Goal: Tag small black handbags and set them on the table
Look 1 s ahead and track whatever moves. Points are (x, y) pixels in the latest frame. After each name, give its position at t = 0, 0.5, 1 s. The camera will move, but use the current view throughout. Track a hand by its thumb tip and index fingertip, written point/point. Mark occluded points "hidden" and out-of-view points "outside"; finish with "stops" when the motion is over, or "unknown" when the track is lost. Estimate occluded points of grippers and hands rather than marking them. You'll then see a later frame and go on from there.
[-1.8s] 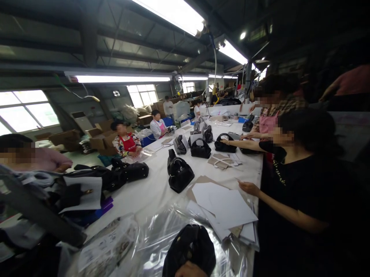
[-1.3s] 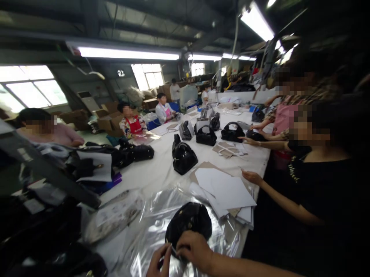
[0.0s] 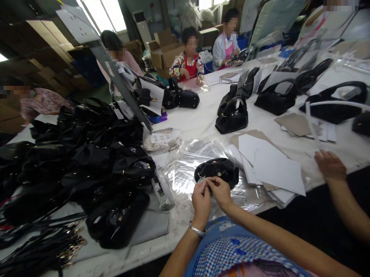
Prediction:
left hand: (207, 185)/(209, 180) (199, 166)/(200, 163) (199, 188)/(195, 173)
right hand: (206, 179)/(206, 179) (225, 184)/(220, 175) (223, 186)/(221, 174)

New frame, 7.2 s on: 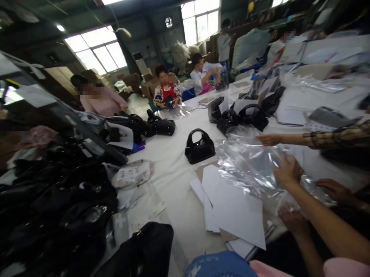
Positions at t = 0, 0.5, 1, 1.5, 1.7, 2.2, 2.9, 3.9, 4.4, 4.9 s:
small black handbag: hidden (145, 271) (164, 257) (158, 260) (168, 253) (177, 239) (178, 237) (174, 236) (167, 246) (175, 236)
right hand: (276, 164)/(281, 156) (183, 237)/(175, 216) (186, 233)/(182, 227) (185, 263)/(183, 254) (178, 267)/(173, 257) (184, 263)/(178, 251) (187, 258)/(179, 252) (177, 246)/(177, 242) (180, 254)/(175, 247) (181, 250)/(174, 245)

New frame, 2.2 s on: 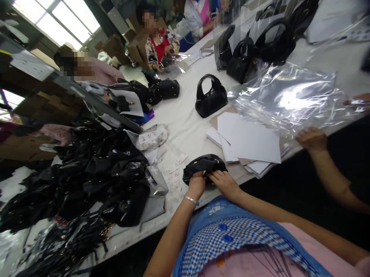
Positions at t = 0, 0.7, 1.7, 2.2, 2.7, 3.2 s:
left hand: (204, 177)/(205, 171) (203, 173)/(207, 170) (195, 178)/(203, 170) (180, 175)/(183, 172) (200, 163)/(199, 154) (201, 168)/(201, 163)
right hand: (213, 181)/(207, 175) (215, 177)/(208, 175) (205, 173)/(204, 171) (209, 177)/(203, 174) (208, 175)/(202, 173) (211, 173)/(207, 171)

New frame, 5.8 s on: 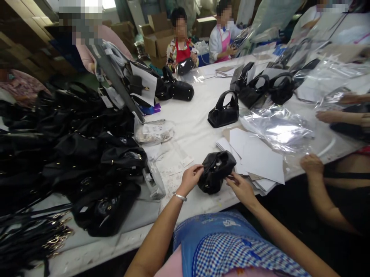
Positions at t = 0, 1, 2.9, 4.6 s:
small black handbag: (216, 172) (211, 173) (221, 181) (221, 181)
left hand: (204, 170)/(205, 166) (213, 179)/(211, 164) (243, 238)/(238, 240) unknown
right hand: (225, 178)/(224, 171) (223, 176)/(219, 171) outside (263, 275)/(261, 255)

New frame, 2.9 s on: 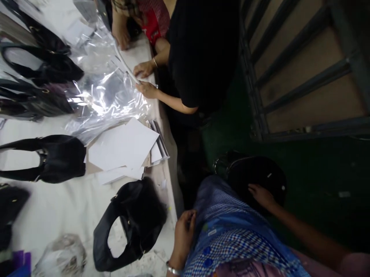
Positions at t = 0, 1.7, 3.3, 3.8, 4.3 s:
translucent plastic sack of sticks: hidden (220, 187) (248, 216) (239, 228) (228, 242)
right hand: (250, 188)/(247, 187) (227, 181)/(216, 175) unknown

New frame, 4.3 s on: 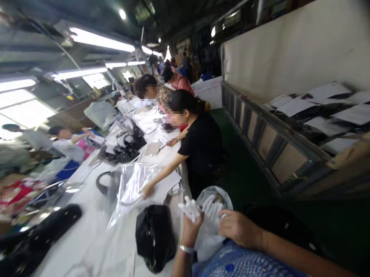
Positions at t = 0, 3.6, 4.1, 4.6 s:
bunch of white foam sticks: (192, 209) hidden outside outside
single white foam stick: hidden (220, 213) (207, 209) (182, 203)
right hand: (222, 234)/(223, 240) (219, 219)/(221, 221) unknown

